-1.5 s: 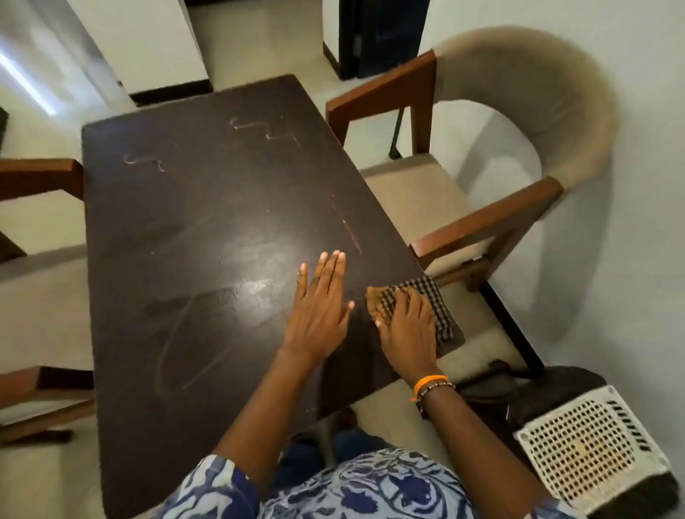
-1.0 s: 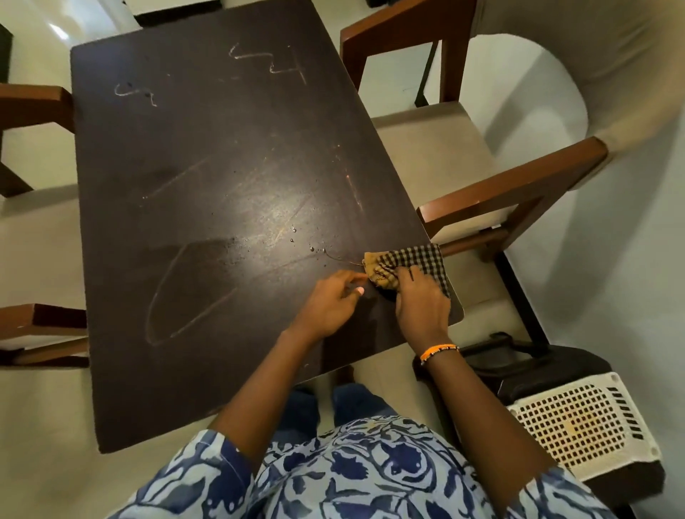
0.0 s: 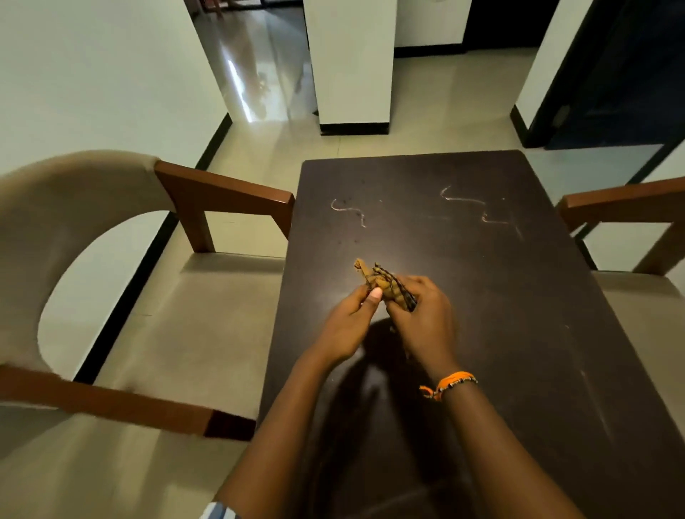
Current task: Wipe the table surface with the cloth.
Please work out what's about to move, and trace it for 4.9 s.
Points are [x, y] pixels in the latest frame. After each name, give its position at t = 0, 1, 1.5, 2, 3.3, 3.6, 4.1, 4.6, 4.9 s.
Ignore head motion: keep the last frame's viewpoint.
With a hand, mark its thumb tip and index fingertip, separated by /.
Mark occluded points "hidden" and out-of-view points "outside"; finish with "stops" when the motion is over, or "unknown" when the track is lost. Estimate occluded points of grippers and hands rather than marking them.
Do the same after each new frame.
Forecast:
checkered cloth with mustard-yellow edge: [387, 287] [339, 197] [334, 178] [386, 162] [315, 186] [403, 178] [347, 190] [416, 187] [517, 190]
left hand: [381, 287]/[390, 281] [327, 227]/[312, 199] [331, 233]/[313, 211] [335, 231]/[315, 201] [330, 229]/[299, 199] [342, 237]/[319, 206] [340, 238]/[322, 213] [392, 232]/[365, 197] [448, 240]/[423, 205]
right hand: [387, 297]/[385, 275] [323, 200]/[327, 183] [312, 181]/[321, 166] [372, 165]/[379, 152] [299, 196]/[300, 181] [388, 185]/[393, 170] [323, 200]/[327, 183] [398, 195]/[399, 182] [499, 193]/[504, 179]

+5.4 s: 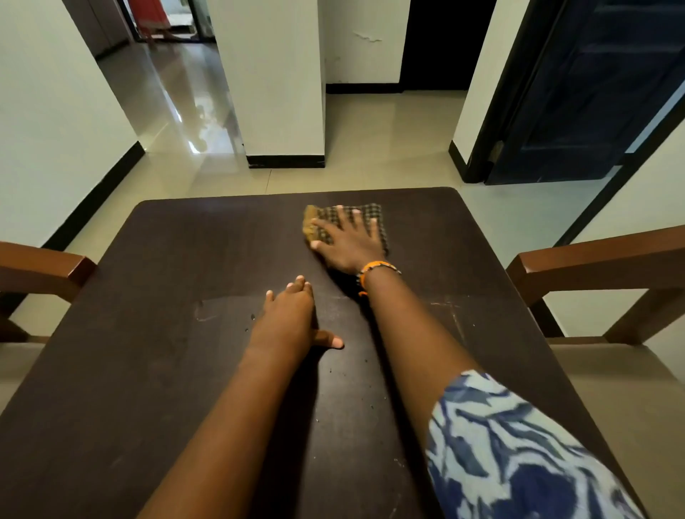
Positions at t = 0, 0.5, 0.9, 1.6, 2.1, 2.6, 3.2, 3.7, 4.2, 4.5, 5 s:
checkered cloth with mustard-yellow edge: [345, 227] [442, 207] [293, 212] [445, 224] [329, 267] [465, 290] [445, 303] [347, 331] [416, 323] [271, 310] [230, 311]
left hand: [344, 344]/[307, 276] [348, 339]/[310, 275] [343, 341]/[314, 281] [346, 338]/[309, 269] [330, 379]/[274, 309] [294, 437]/[254, 338] [291, 442]/[253, 341] [297, 439]/[245, 339] [79, 429]/[13, 384] outside/[13, 405] outside/[12, 404]
right hand: [312, 241]/[315, 218] [412, 210]/[425, 191] [264, 229]/[265, 206] [416, 229]/[425, 207] [301, 290]/[300, 258] [426, 298]/[436, 267] [419, 324]/[420, 289] [306, 352]/[312, 310] [378, 336]/[390, 298] [231, 328]/[247, 289] [199, 334]/[211, 293]

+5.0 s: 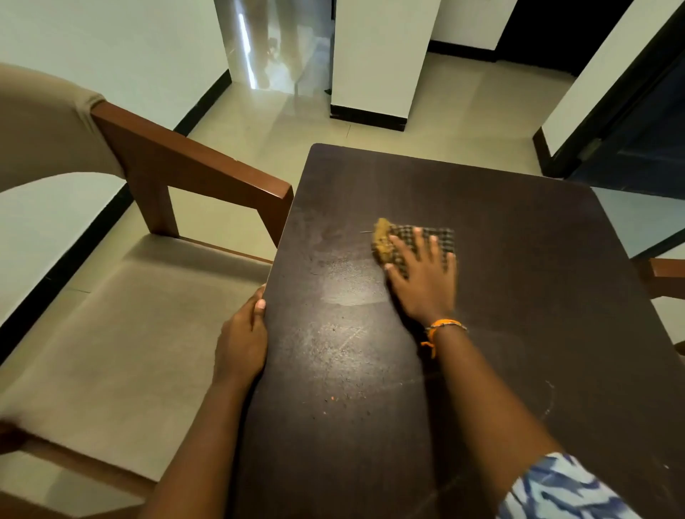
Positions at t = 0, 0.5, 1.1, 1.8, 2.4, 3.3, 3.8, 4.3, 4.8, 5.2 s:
checkered cloth with mustard-yellow edge: [414, 250] [325, 218] [304, 274] [423, 287] [375, 292] [281, 317] [472, 346] [287, 358] [566, 400] [629, 411]
left hand: [260, 299]/[265, 282] [258, 295]/[266, 277] [243, 326]/[250, 312] [246, 347]/[250, 328] [238, 366]/[241, 341] [230, 386]/[239, 354] [230, 394]/[240, 359] [228, 389]/[211, 366] [451, 437]/[426, 367] [502, 479]/[467, 375]
right hand: [389, 262]/[396, 234] [296, 228]/[302, 201] [278, 299]/[274, 265] [388, 295]/[401, 265] [349, 316]/[351, 277] [244, 351]/[245, 308] [433, 351]/[450, 317] [249, 393]/[244, 347] [532, 420]/[540, 374] [578, 410]/[600, 374]

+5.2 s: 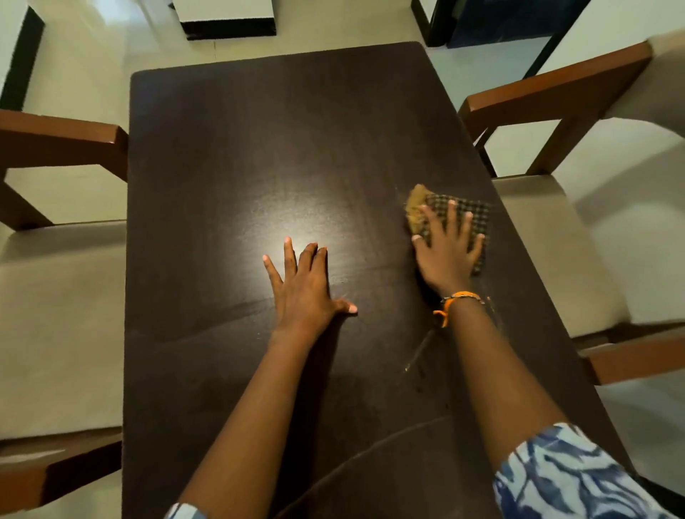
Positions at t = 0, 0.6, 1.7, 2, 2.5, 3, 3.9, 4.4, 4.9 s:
checkered cloth with mustard-yellow edge: [447, 223] [464, 189] [465, 174] [505, 249] [380, 264] [510, 250] [516, 259] [408, 302] [508, 288]
left hand: [360, 301]/[322, 240] [383, 292]/[346, 224] [389, 298]/[365, 230] [394, 299]/[362, 233] [378, 360]/[332, 282] [379, 372]/[342, 294] stops
right hand: [416, 236]/[428, 204] [439, 205]/[447, 174] [441, 184]/[444, 162] [478, 268]/[483, 237] [346, 285]/[345, 250] [476, 255]/[484, 225] [480, 261]/[492, 233] [380, 324]/[377, 287] [467, 293]/[479, 262]

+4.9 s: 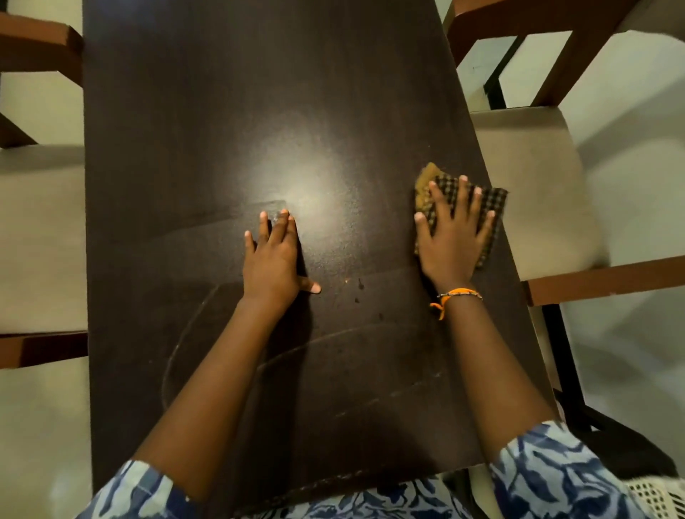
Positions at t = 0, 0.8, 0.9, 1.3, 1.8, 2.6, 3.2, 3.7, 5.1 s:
checkered cloth with mustard-yellow edge: [458, 211] [353, 231] [283, 242] [258, 250] [174, 257] [147, 222] [118, 260] [109, 248] [114, 291]
left hand: [319, 285]/[288, 211] [217, 320]/[167, 249] [200, 320]/[145, 258] [156, 329]/[97, 290] [132, 326]/[95, 302] [107, 330]/[61, 315] [103, 330]/[64, 317] [100, 331]/[55, 320] [78, 337]/[38, 325]
right hand: [417, 215]/[433, 184] [315, 239]/[329, 204] [244, 254]/[254, 216] [233, 271]/[232, 231] [140, 278]/[139, 239] [122, 253]/[109, 218] [119, 299]/[85, 277] [96, 290]/[68, 261] [112, 336]/[81, 313]

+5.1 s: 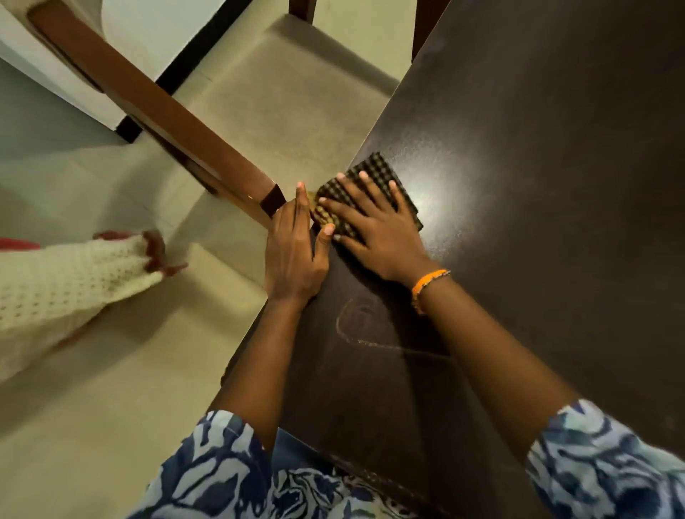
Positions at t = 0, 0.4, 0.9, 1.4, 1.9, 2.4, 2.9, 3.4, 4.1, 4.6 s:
checkered cloth with mustard-yellow edge: [365, 199] [373, 185] [551, 257] [341, 222] [541, 340] [426, 276] outside [559, 296] outside outside
left hand: [331, 218]/[300, 183] [328, 217]/[298, 181] [323, 217]/[318, 195] [278, 218]/[295, 211] [322, 245]/[319, 213] [396, 289]/[395, 242] [527, 398]/[543, 325] [525, 390]/[519, 300] [556, 456]/[588, 366] [503, 471]/[539, 375]
right hand: [336, 233]/[326, 196] [339, 212]/[335, 175] [507, 256]/[535, 229] [297, 233]/[314, 197] [499, 319]/[540, 304] [384, 284]/[399, 247] outside [513, 307]/[532, 269] [677, 416]/outside [638, 456]/[671, 429]

